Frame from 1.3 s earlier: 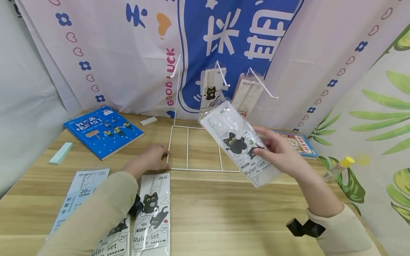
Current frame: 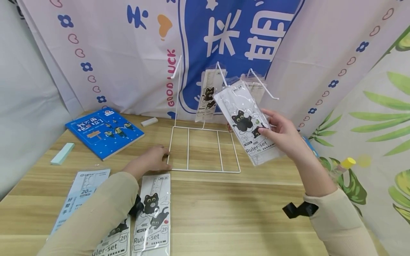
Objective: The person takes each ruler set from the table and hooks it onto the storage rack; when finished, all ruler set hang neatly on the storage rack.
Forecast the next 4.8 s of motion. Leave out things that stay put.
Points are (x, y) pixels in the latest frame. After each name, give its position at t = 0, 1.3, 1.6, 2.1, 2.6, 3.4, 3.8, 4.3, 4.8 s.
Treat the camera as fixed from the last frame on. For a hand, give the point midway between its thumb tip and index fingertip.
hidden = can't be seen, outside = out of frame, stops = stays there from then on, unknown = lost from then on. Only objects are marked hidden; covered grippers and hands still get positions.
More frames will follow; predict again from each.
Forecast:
black cat ruler set: (247, 123) (226, 104) (220, 106) (212, 98) stops
light blue ruler set: (78, 203) (78, 203) (78, 203) (78, 203) (78, 203) (78, 203) (78, 203) (75, 217) (81, 215)
left hand: (165, 160) (165, 160) (165, 160) (166, 160) (166, 160) (166, 159) (163, 159) (88, 200) (68, 233)
right hand: (252, 120) (229, 109) (223, 113) (207, 133) (196, 168) (231, 164) stops

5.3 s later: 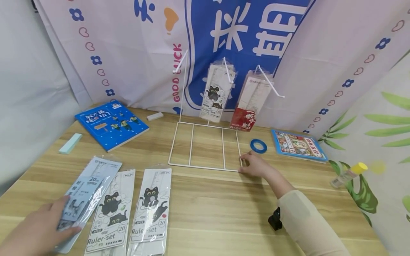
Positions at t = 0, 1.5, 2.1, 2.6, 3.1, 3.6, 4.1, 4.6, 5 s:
light blue ruler set: (86, 202) (123, 156) (153, 128) (152, 128) (153, 128) (160, 107) (172, 92) (174, 92) (185, 86)
left hand: (70, 214) (100, 164) (131, 137) (130, 136) (131, 136) (141, 114) (154, 101) (155, 108) (143, 124)

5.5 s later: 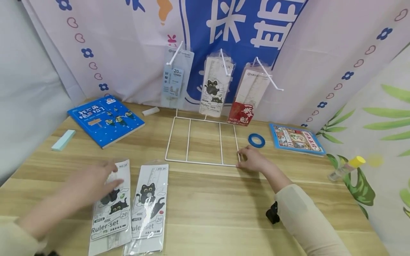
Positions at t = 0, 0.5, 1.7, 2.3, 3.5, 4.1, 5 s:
black cat ruler set: (112, 204) (110, 206) (101, 203) (144, 157) (197, 123) (207, 108) (210, 97)
left hand: (117, 176) (115, 196) (99, 186) (139, 147) (187, 118) (194, 107) (197, 101)

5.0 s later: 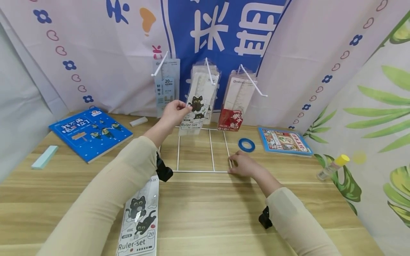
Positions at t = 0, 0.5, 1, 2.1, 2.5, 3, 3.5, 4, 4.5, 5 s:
black cat ruler set: (140, 217) (140, 217) (140, 217) (119, 219) (122, 218) (119, 217) (125, 221) (170, 180) (189, 139) (191, 132)
left hand: (185, 109) (171, 124) (154, 172) (135, 220) (127, 213) (120, 205) (128, 206) (163, 174) (178, 138) (180, 131)

